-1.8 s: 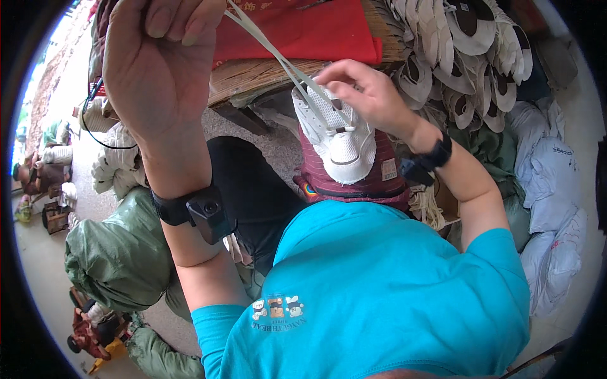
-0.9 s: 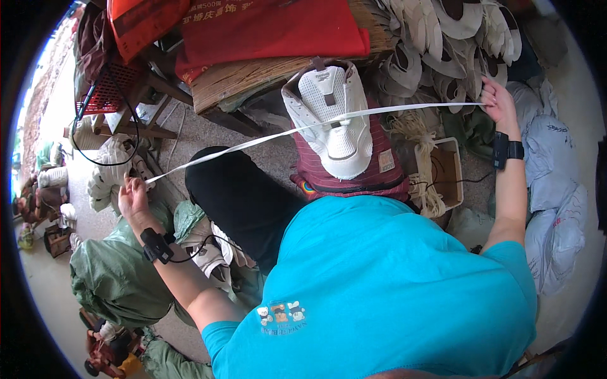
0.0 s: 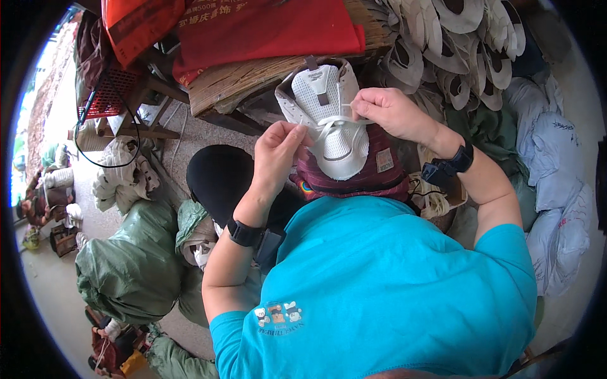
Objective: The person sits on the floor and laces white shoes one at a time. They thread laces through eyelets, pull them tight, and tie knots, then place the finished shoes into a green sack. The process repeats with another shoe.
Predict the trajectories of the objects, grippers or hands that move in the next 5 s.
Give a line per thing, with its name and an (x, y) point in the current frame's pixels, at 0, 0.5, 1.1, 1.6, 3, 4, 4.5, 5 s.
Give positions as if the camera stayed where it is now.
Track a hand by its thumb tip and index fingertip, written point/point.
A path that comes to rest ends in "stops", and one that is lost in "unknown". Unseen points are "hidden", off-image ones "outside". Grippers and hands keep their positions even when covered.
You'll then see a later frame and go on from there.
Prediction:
white shoelace: (332, 121) (327, 122) (335, 123) (336, 122) (324, 107) (328, 121) (323, 117) (324, 114)
left hand: (300, 126)/(305, 131) (308, 129)/(306, 137) (300, 122)/(305, 109) (312, 118)/(304, 120) (138, 148)/(139, 153) (304, 129)/(296, 122) (281, 117)/(280, 115) (204, 118)/(210, 108)
right hand: (353, 106)/(356, 116) (349, 114)/(356, 110) (348, 103)/(335, 91) (345, 111)/(346, 102) (408, 28)/(409, 37) (355, 119)/(350, 106) (342, 104)/(331, 100) (464, 18)/(453, 28)

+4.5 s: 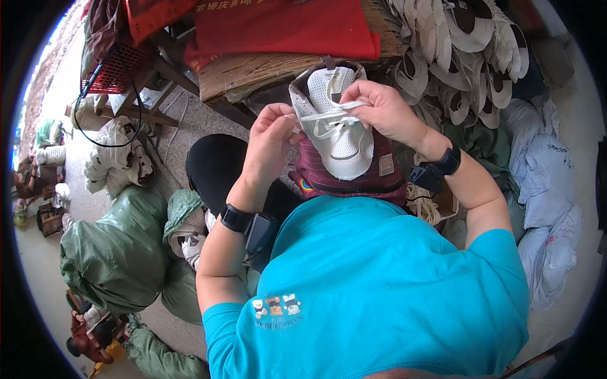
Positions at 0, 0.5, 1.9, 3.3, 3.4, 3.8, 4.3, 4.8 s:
white shoelace: (332, 117) (334, 114) (336, 116) (337, 111) (337, 112) (348, 110) (339, 113) (335, 113)
left hand: (291, 112)/(290, 110) (212, 105)/(218, 96) (303, 122)/(308, 125) (307, 110)/(300, 105) (312, 106)/(303, 107) (343, 81)/(347, 92) (326, 133)/(323, 122) (317, 111)/(314, 105)
right hand: (352, 106)/(342, 101) (475, 38)/(463, 47) (361, 109)/(369, 117) (369, 102)/(371, 90) (366, 102)/(370, 91) (345, 92)/(348, 90) (346, 88)/(341, 81) (354, 92)/(353, 84)

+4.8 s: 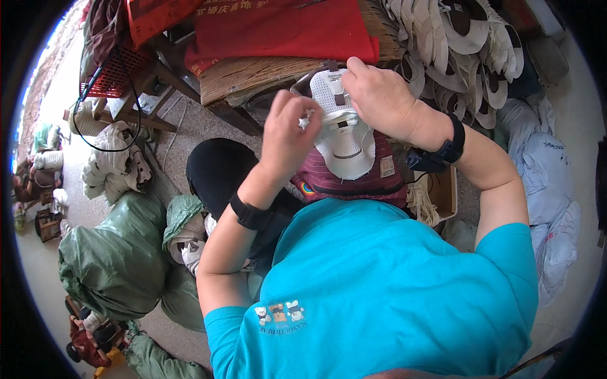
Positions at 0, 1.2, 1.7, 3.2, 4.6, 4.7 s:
white shoelace: (337, 116) (335, 123) (334, 120) (340, 121) (329, 126) (328, 127)
left hand: (319, 114)/(316, 108) (319, 139)/(320, 129) (317, 128)/(311, 117) (323, 106)/(322, 99) (315, 102)/(311, 99) (312, 100)/(308, 97)
right hand: (355, 95)/(354, 87) (350, 119)/(350, 109) (345, 108)/(347, 102) (350, 97)/(351, 92) (333, 96)/(335, 90) (331, 97)/(333, 91)

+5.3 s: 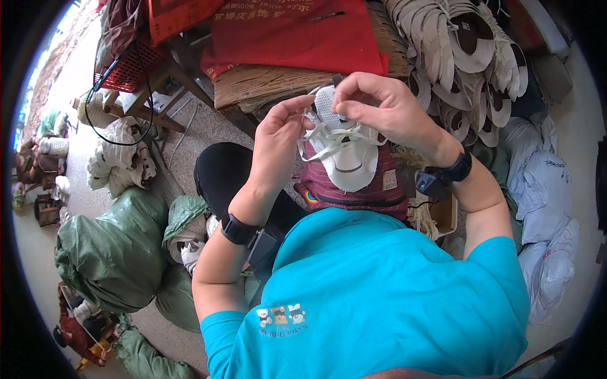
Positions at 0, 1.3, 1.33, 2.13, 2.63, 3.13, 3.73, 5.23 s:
white sneaker upper: (342, 136) (347, 121) (346, 130) (349, 141) (348, 136) (343, 135) stops
white shoelace: (337, 137) (359, 119) (337, 141) (349, 134) (359, 122) (346, 122) (347, 123) (333, 122)
left hand: (301, 117)/(311, 98) (333, 118)/(333, 112) (334, 118)/(334, 112) (334, 121)/(336, 117) (334, 128)/(345, 120) (242, 128)/(242, 123) (205, 100)/(217, 100) (186, 119)/(197, 114)
right hand: (340, 113)/(336, 109) (354, 166)/(352, 158) (355, 152)/(353, 144) (357, 113)/(358, 108) (381, 89)/(381, 84) (464, 72)/(468, 71) (426, 82)/(414, 79) (363, 143)/(368, 137)

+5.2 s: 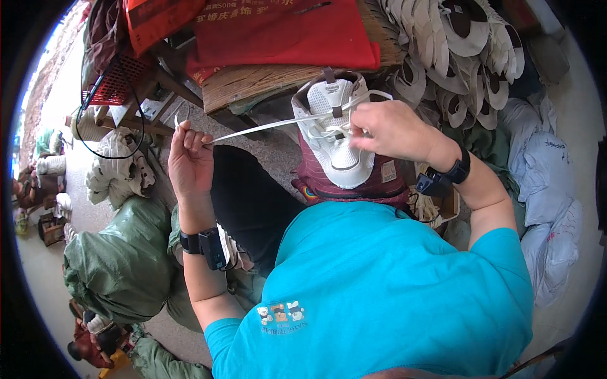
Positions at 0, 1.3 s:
white shoelace: (327, 117) (346, 112)
left hand: (177, 128)/(187, 122) (133, 127)/(141, 120)
right hand: (359, 137)/(365, 130) (520, 42)/(517, 34)

